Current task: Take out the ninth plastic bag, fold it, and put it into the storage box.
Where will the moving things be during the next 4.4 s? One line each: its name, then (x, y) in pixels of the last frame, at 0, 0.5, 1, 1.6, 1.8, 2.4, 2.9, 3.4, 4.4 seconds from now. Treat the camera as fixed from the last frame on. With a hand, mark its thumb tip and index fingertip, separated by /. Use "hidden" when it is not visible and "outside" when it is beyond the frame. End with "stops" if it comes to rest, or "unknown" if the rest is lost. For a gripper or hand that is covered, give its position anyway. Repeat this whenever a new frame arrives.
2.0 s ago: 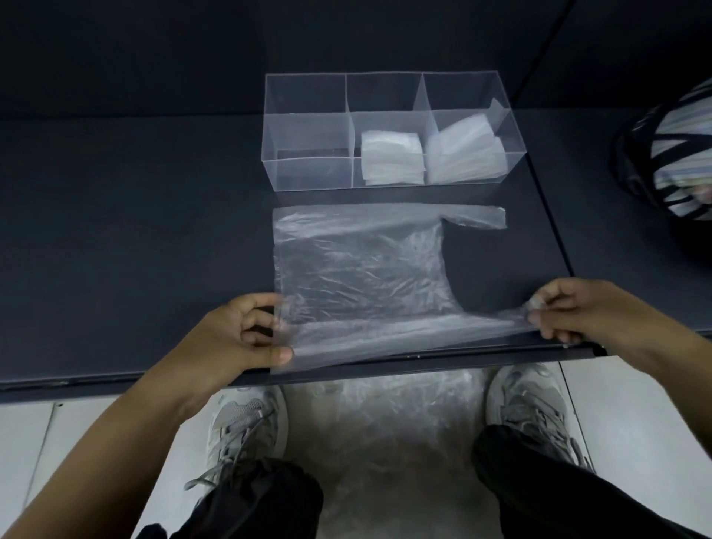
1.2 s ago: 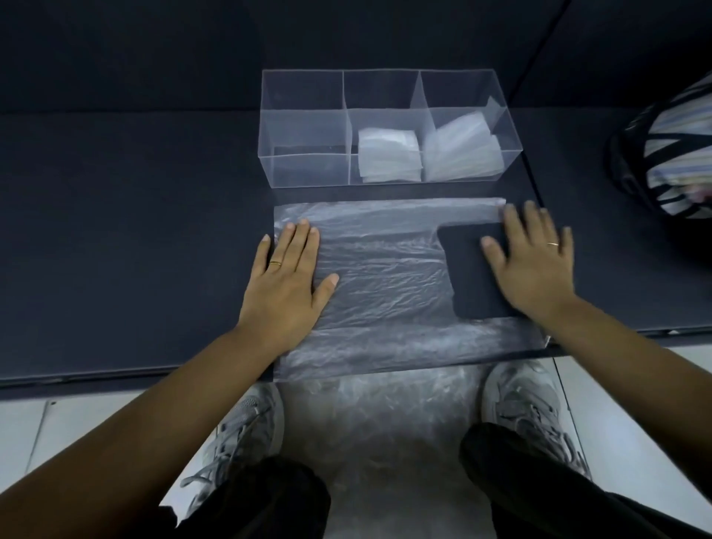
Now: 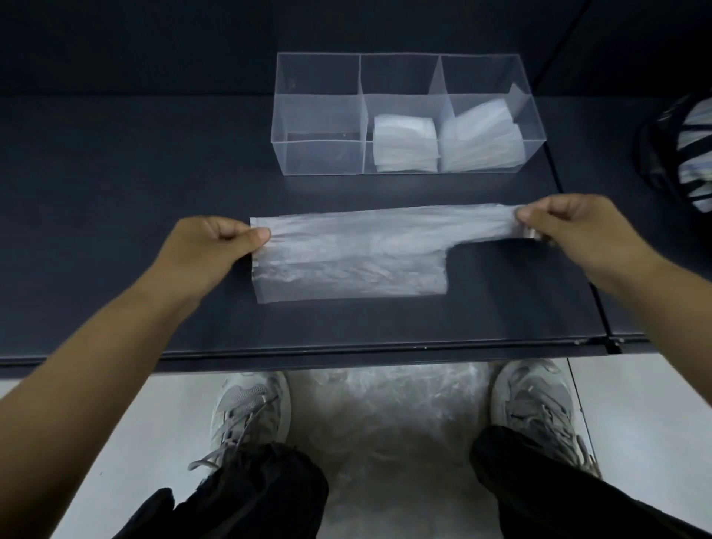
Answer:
translucent plastic bag: (373, 250) (370, 247) (393, 229) (370, 245) (372, 244) (372, 248) (369, 242) (370, 239) (379, 235)
left hand: (268, 229)/(267, 243) (344, 251)/(336, 215) (354, 268)/(329, 217) (348, 296)/(322, 243) (371, 313)/(358, 260) (342, 286)/(355, 270) (308, 236)/(312, 242) (310, 236)/(314, 241) (318, 210)/(298, 198)
right hand: (516, 210)/(514, 224) (491, 200)/(499, 221) (335, 254)/(333, 212) (438, 286)/(442, 261) (447, 282)/(450, 281) (396, 328)/(388, 247) (400, 245)/(420, 228) (428, 237)/(417, 229) (419, 208)/(431, 209)

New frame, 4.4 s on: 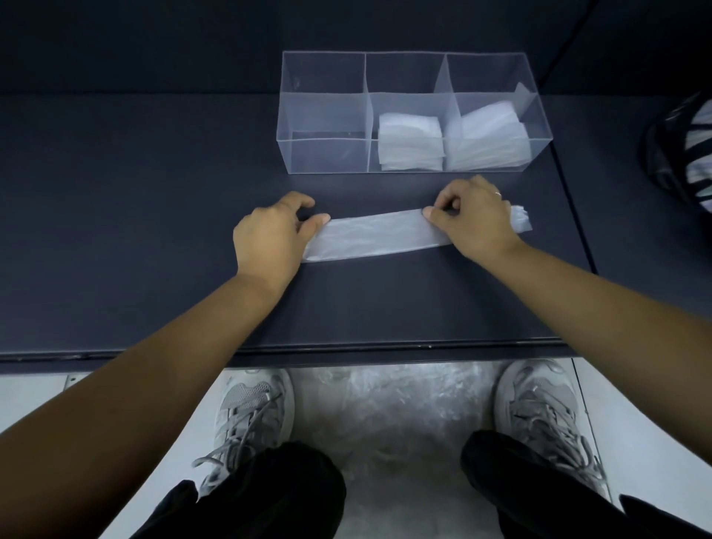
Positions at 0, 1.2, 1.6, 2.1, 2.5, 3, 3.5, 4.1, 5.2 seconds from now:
translucent plastic bag: (384, 233) (402, 233) (424, 262) (458, 254) (406, 275) (404, 265) (409, 258) (400, 261) (405, 252)
left hand: (323, 208)/(304, 196) (361, 281)/(343, 227) (422, 311)/(406, 228) (461, 263)/(484, 268) (389, 243)/(399, 246) (436, 299)/(431, 263) (419, 283)/(419, 285) (381, 242)/(372, 229) (413, 253)/(401, 214)
right hand: (425, 207)/(436, 208) (500, 222)/(507, 210) (522, 291)/(529, 278) (554, 211)/(495, 222) (441, 295)/(445, 290) (446, 306)/(451, 295) (455, 286)/(445, 240) (413, 253)/(419, 263) (410, 249)/(419, 215)

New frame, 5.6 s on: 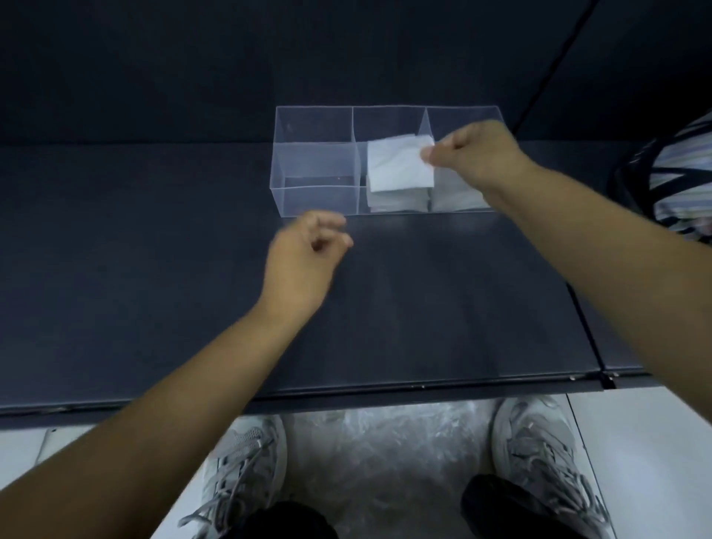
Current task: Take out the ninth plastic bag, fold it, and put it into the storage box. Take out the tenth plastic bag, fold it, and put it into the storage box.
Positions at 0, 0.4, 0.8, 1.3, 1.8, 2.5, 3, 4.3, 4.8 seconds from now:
translucent plastic bag: hidden hidden hidden (412, 419) (415, 316) (411, 331) (400, 314) (346, 325) (410, 301)
left hand: (346, 237)/(347, 223) (381, 321)/(361, 269) (370, 341)/(351, 287) (335, 283)/(370, 304) (301, 280)/(275, 256) (409, 303)/(401, 275) (328, 239)/(325, 252) (303, 233)/(308, 256) (290, 234)/(296, 251)
right hand: (419, 151)/(430, 156) (417, 172)/(435, 156) (436, 460)/(427, 424) (478, 360)/(516, 393) (510, 232)/(486, 246) (462, 271)/(442, 252) (518, 285)/(508, 282) (429, 312)/(438, 273) (534, 249)/(546, 242)

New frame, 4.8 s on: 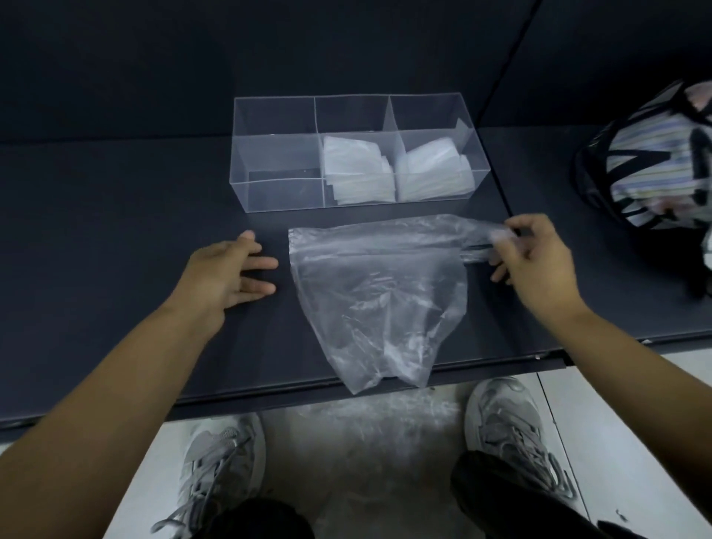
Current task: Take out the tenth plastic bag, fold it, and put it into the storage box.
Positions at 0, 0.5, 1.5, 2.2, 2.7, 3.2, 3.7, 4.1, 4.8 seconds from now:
translucent plastic bag: (380, 291) (397, 292) (359, 294) (350, 287) (360, 300) (348, 316) (368, 307) (350, 308) (342, 303)
left hand: (253, 229)/(261, 247) (313, 250)/(309, 259) (269, 264)/(294, 281) (268, 285)/(270, 308) (297, 366)/(286, 340) (308, 274)/(301, 241) (320, 277)/(295, 237) (321, 377)/(296, 318) (300, 368)/(313, 366)
right hand: (497, 234)/(508, 226) (532, 202)/(493, 217) (437, 294)/(427, 287) (499, 289)/(488, 320) (522, 320)/(519, 306) (314, 296)/(312, 243) (452, 254)/(478, 217) (401, 348)/(407, 293) (415, 367)/(417, 365)

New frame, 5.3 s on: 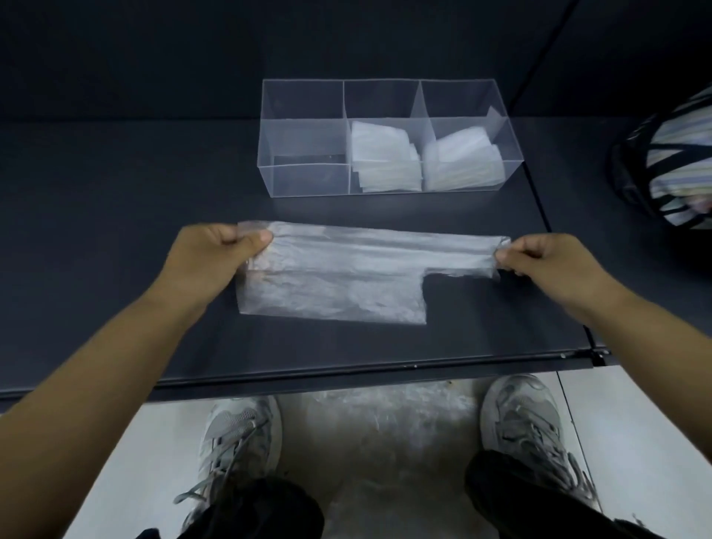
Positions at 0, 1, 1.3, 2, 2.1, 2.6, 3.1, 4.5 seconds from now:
translucent plastic bag: (354, 269) (365, 277) (362, 282) (378, 278) (376, 282) (374, 269) (380, 265) (409, 292)
left hand: (267, 232)/(269, 243) (349, 301)/(314, 247) (301, 295)/(254, 242) (337, 325)/(344, 293) (335, 324)/(343, 296) (276, 280)/(286, 282) (370, 316)/(350, 260) (384, 317)/(375, 260)
right hand: (494, 253)/(495, 265) (381, 278)/(395, 229) (475, 257)/(498, 216) (443, 294)/(451, 278) (405, 343)/(402, 266) (425, 259)/(430, 275) (417, 251)/(432, 263) (506, 324)/(514, 314)

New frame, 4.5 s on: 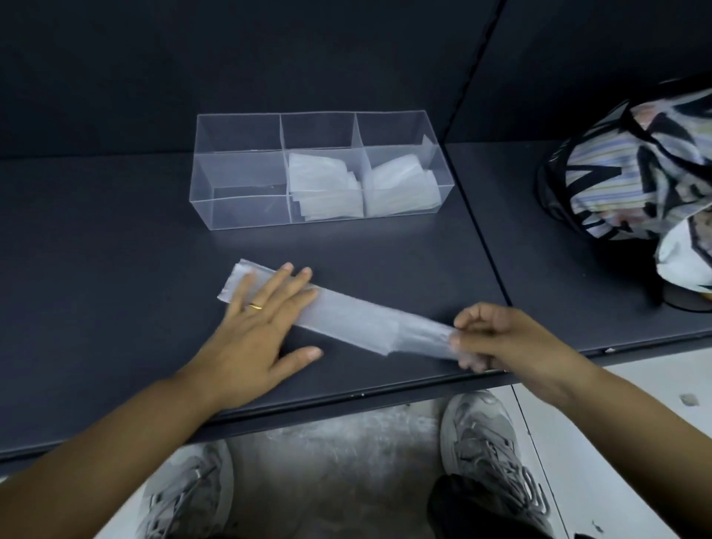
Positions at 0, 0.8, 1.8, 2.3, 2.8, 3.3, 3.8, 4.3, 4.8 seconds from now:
translucent plastic bag: (350, 319) (301, 316) (309, 322) (305, 306) (306, 299) (299, 296) (289, 300) (312, 297) (412, 165)
left hand: (323, 348)/(317, 289) (316, 294)/(339, 288) (338, 388)/(333, 346) (305, 317)/(311, 338) (296, 307)/(289, 280) (303, 320)/(269, 268) (307, 323)/(251, 277) (311, 289)/(311, 257) (295, 235)/(278, 186)
right hand: (447, 343)/(454, 333) (341, 356)/(339, 331) (350, 346)/(352, 338) (330, 334)/(332, 329) (314, 290)/(321, 298) (312, 302)/(332, 276) (296, 304)/(307, 300) (314, 294)/(311, 263) (427, 159)/(434, 161)

